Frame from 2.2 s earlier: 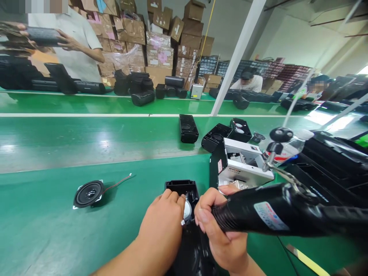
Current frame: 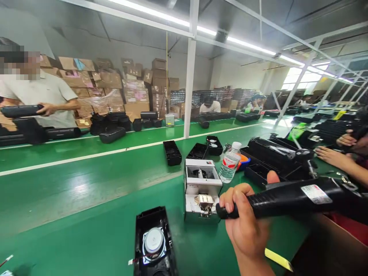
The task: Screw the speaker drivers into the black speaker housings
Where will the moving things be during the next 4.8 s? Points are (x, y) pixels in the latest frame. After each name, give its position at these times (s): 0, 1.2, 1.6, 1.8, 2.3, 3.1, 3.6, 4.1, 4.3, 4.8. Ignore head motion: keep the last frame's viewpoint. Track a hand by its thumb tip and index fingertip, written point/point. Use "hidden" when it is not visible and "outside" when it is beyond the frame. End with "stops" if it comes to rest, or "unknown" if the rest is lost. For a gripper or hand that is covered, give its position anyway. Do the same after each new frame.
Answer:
black electric screwdriver: (282, 199) (247, 184) (234, 190) (226, 214) (210, 206) (193, 227) (176, 227) (241, 174) (225, 186) (219, 254)
black speaker housing: (154, 249) hidden hidden (159, 270) (158, 269) (157, 272) (159, 261) (161, 250) (162, 254) (166, 260)
silver speaker driver: (154, 244) (154, 244) (154, 244) (154, 244) (154, 244) (154, 244) (154, 244) (155, 227) (154, 228) (151, 228)
silver speaker driver: hidden hidden hidden outside outside outside outside (163, 265) (163, 268) (167, 269)
right hand: (236, 188)/(266, 170) (208, 188)/(216, 183) (200, 200)/(212, 178) (194, 218)/(209, 187) (171, 233)/(182, 201) (157, 248)/(164, 232) (150, 252)/(161, 242) (208, 180)/(221, 164) (201, 195)/(212, 176) (203, 244)/(223, 214)

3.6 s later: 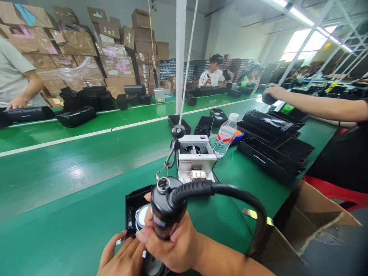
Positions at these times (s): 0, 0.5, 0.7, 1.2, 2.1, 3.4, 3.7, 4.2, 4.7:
black electric screwdriver: (166, 209) (241, 146) (222, 161) (216, 239) hidden (233, 151) (222, 149) (224, 180) (188, 185)
black speaker housing: (153, 233) (154, 224) (156, 227) (159, 232) (159, 233) (148, 236) (131, 238) (150, 265) (150, 263)
silver speaker driver: (144, 218) (146, 206) (144, 208) (140, 207) (141, 207) hidden (121, 265) outside outside
silver speaker driver: (157, 249) (157, 237) (157, 240) (160, 240) (160, 239) (154, 241) (138, 217) (152, 248) (152, 245)
right hand: (133, 239)/(148, 226) (202, 156)/(218, 137) (194, 172)/(207, 152) (196, 228)/(221, 194) unknown

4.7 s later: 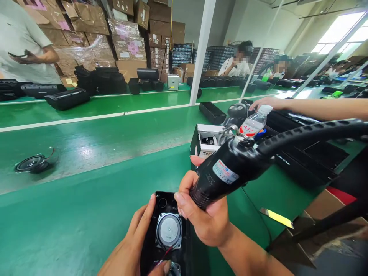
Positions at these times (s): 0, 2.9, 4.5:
black electric screwdriver: (221, 175) (261, 237) (318, 194)
black speaker housing: (168, 245) (166, 238) (168, 224)
silver speaker driver: (169, 271) (168, 262) (168, 244)
silver speaker driver: (169, 229) (169, 211) (169, 210)
left hand: (162, 254)/(154, 194) (153, 215)/(153, 185) (149, 210)/(148, 187)
right hand: (175, 196)/(192, 160) (222, 223)/(258, 189) (222, 197)/(251, 160)

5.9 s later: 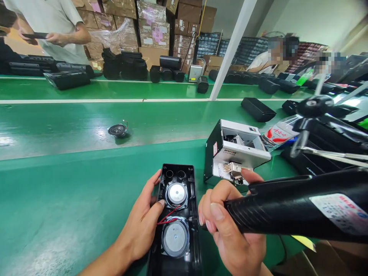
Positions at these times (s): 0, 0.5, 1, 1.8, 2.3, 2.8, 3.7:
black electric screwdriver: (293, 209) (305, 218) (351, 243) outside outside outside (336, 148)
black speaker housing: (176, 218) (177, 217) (179, 217) (182, 213) stops
left hand: (164, 194)/(161, 172) (164, 194)/(161, 172) (178, 233)/(189, 209) (219, 217)/(210, 222) (233, 136)/(232, 138) (213, 156)/(217, 149) (184, 230)/(184, 214)
right hand: (218, 202)/(243, 172) (215, 210)/(247, 176) (273, 217)/(322, 182) (289, 153)/(315, 142) (265, 153)/(295, 137) (277, 153)/(318, 132) (261, 161)/(286, 144)

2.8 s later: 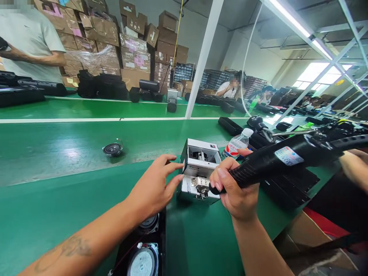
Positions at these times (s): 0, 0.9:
black electric screwdriver: (270, 161) (246, 164)
left hand: (179, 174)/(184, 167) (150, 258)/(153, 239)
right hand: (219, 169)/(237, 153) (208, 177)/(223, 162)

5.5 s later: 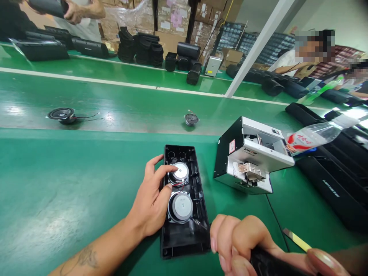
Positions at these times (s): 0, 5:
black speaker housing: (183, 198) (198, 107)
silver speaker driver: (181, 206) (198, 109)
silver speaker driver: (179, 172) (197, 100)

